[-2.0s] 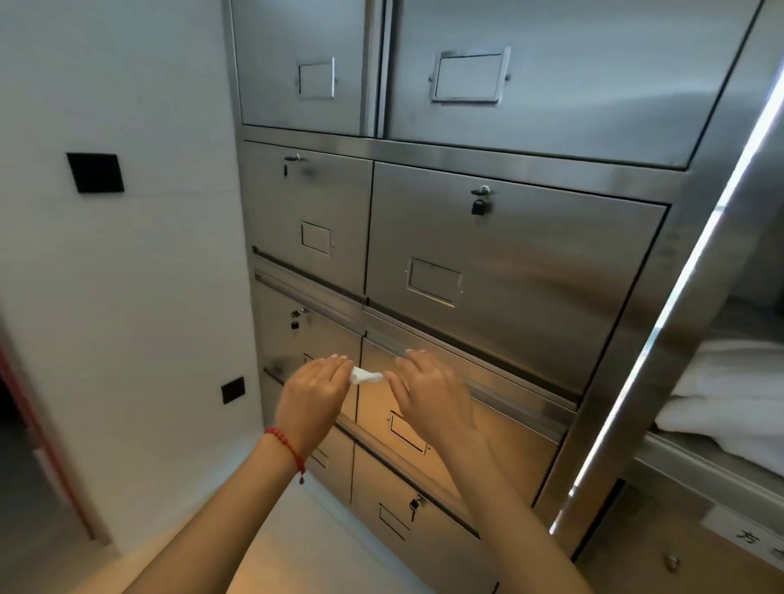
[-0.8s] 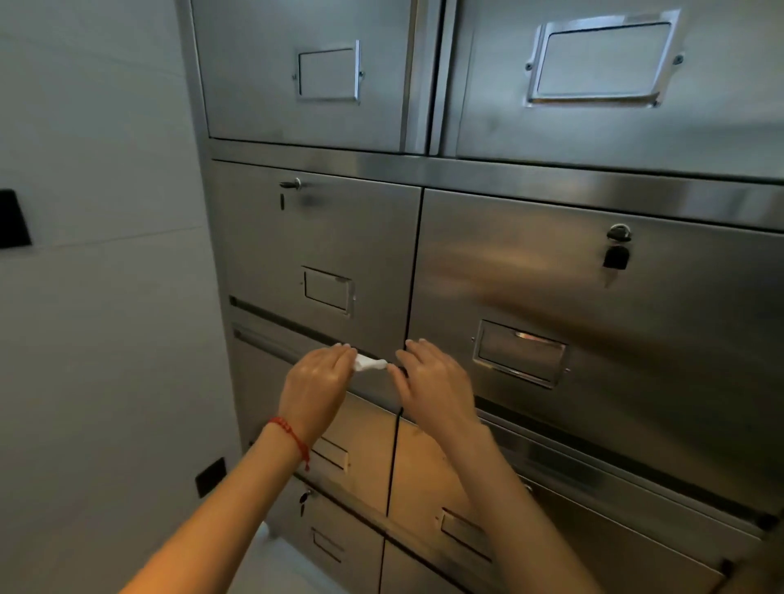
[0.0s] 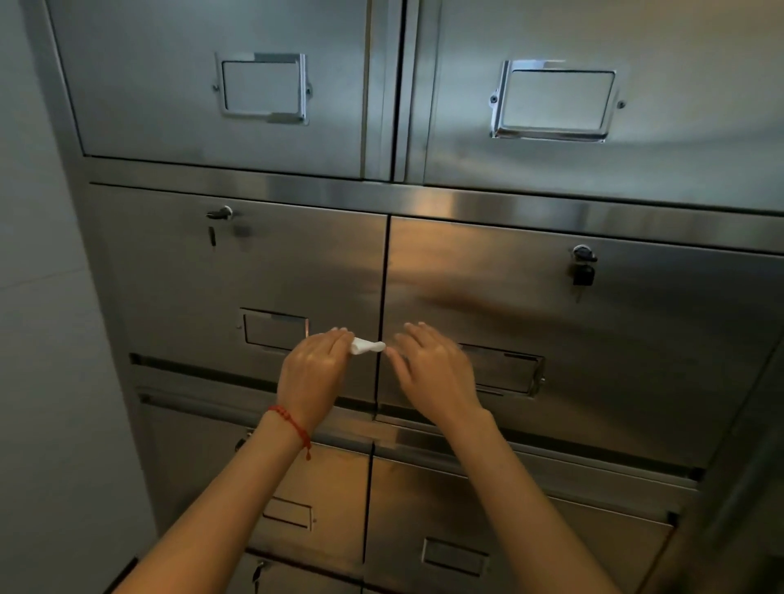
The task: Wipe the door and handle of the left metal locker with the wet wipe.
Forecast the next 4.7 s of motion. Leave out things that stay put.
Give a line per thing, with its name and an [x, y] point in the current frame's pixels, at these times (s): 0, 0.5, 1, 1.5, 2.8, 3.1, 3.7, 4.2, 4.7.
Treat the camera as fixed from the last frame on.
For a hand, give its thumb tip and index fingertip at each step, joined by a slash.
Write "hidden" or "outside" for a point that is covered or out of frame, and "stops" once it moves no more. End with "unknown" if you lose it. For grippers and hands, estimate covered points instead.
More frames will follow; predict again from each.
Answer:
white wet wipe: [363, 347] [379, 275] [386, 211] [398, 144] outside outside [431, 5] [429, 18] [418, 25]
left hand: [348, 370]/[347, 341] [360, 287]/[361, 268] [366, 219]/[368, 203] [384, 144]/[381, 133] outside outside [418, 12]/outside [422, 30]/[419, 3] [418, 50]/[417, 25]
right hand: [389, 348]/[394, 335] [406, 284]/[412, 273] [418, 215]/[424, 210] [429, 145]/[435, 139] [447, 48]/[454, 16] [452, 30]/outside [452, 28]/outside stops

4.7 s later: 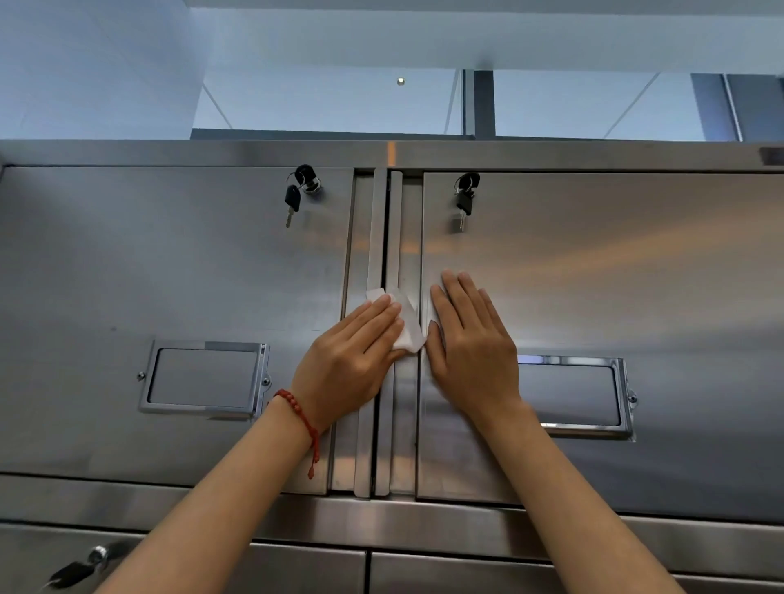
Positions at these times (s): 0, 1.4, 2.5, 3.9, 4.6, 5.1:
white wet wipe: [399, 320] [400, 298] [403, 286] [402, 273] [401, 267] [404, 249]
left hand: [402, 343]/[397, 318] [379, 341]/[399, 309] [390, 333]/[400, 301] [389, 320]/[399, 289] [391, 309]/[401, 280] [393, 289]/[401, 264]

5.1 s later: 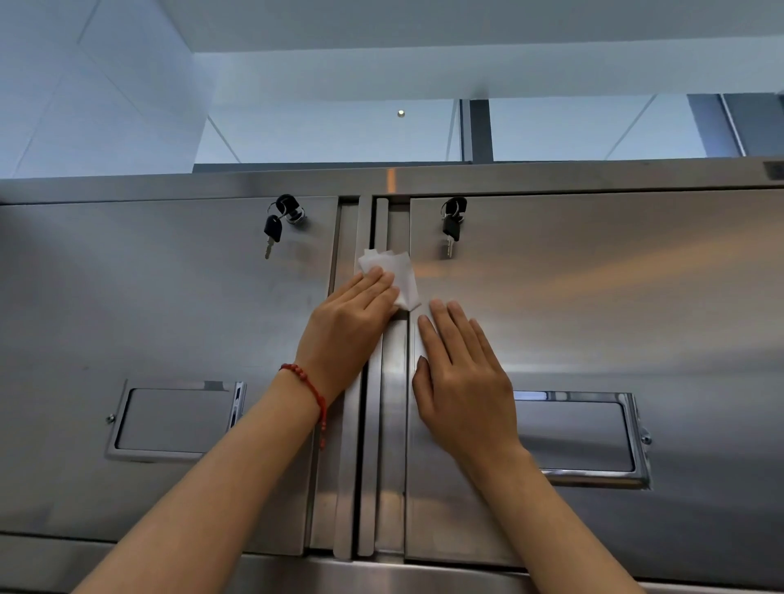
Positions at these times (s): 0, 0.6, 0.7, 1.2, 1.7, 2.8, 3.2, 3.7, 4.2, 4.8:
white wet wipe: [391, 278] [390, 275] [390, 277] [390, 276] [390, 273] [391, 248] [392, 238] [392, 230] [392, 235] [392, 224]
left hand: [380, 320]/[387, 293] [383, 312]/[386, 288] [384, 316]/[386, 292] [382, 314]/[386, 291] [382, 312]/[386, 288] [385, 276]/[385, 260] [387, 260]/[387, 246] [388, 253]/[388, 240] [387, 262]/[386, 249] [394, 242]/[393, 227]

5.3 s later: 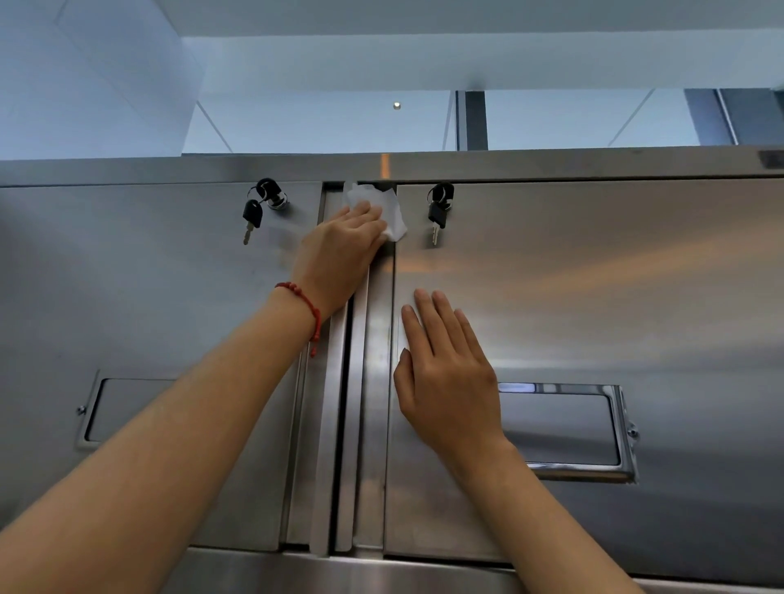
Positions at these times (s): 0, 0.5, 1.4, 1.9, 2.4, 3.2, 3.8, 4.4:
white wet wipe: [377, 211] [377, 206] [377, 225] [376, 235] [375, 246] [373, 264] [371, 275] [369, 287]
left hand: [376, 234]/[376, 224] [380, 224]/[379, 214] [377, 247]/[377, 229] [371, 262]/[372, 243] [369, 277]/[370, 257] [366, 300]/[370, 279] [370, 311]/[370, 289] [365, 330]/[370, 303]

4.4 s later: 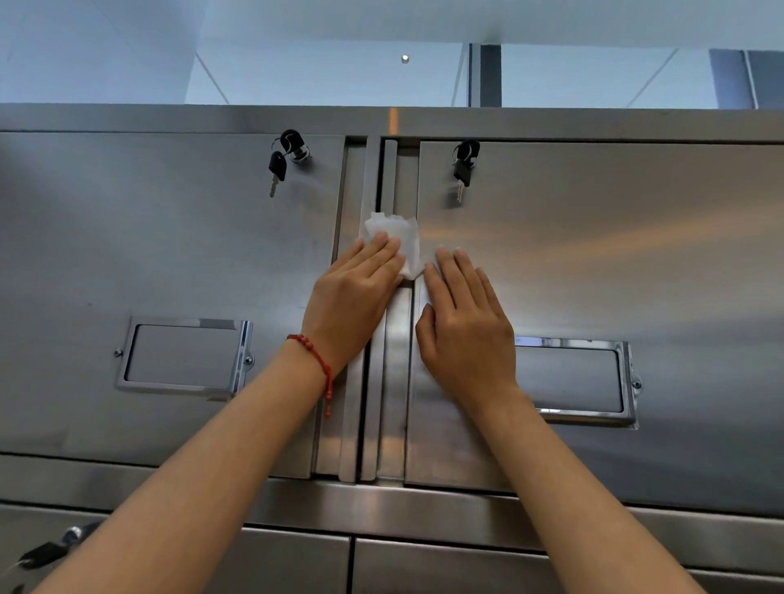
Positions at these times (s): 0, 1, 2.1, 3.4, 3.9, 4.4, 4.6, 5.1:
white wet wipe: [392, 244] [394, 261] [392, 281] [391, 305] [390, 317] [389, 334] stops
left hand: [388, 285]/[393, 259] [387, 301]/[392, 277] [384, 322]/[392, 294] [378, 351]/[391, 319] [377, 361]/[389, 331] [377, 379]/[390, 348] stops

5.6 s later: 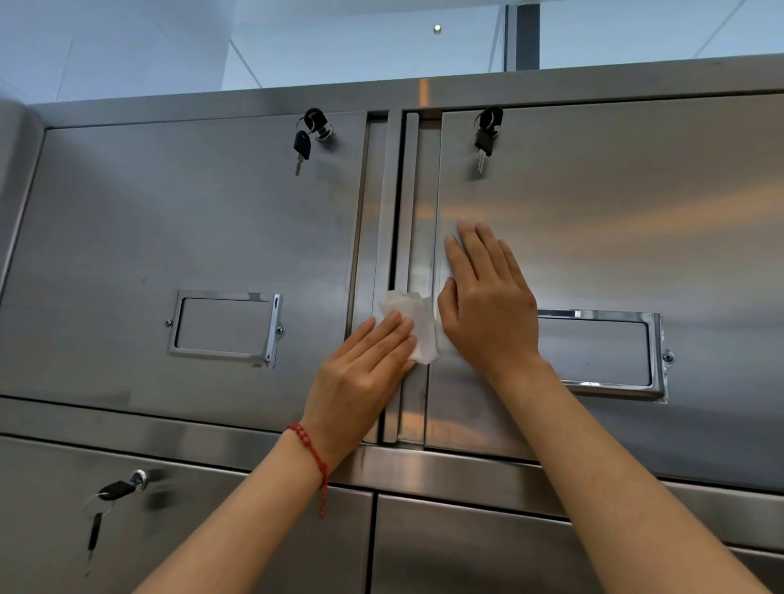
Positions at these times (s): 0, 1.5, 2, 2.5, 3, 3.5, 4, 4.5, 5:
white wet wipe: [408, 325] [407, 354] [406, 367] [406, 368] [405, 380] [404, 398] [404, 409] [405, 398] [407, 355]
left hand: [407, 360]/[410, 336] [401, 402]/[409, 370] [405, 404]/[409, 379] [406, 403]/[409, 379] [405, 417]/[410, 390] [402, 432]/[408, 406] [401, 450]/[409, 421] [402, 442]/[410, 412] [405, 386]/[408, 365]

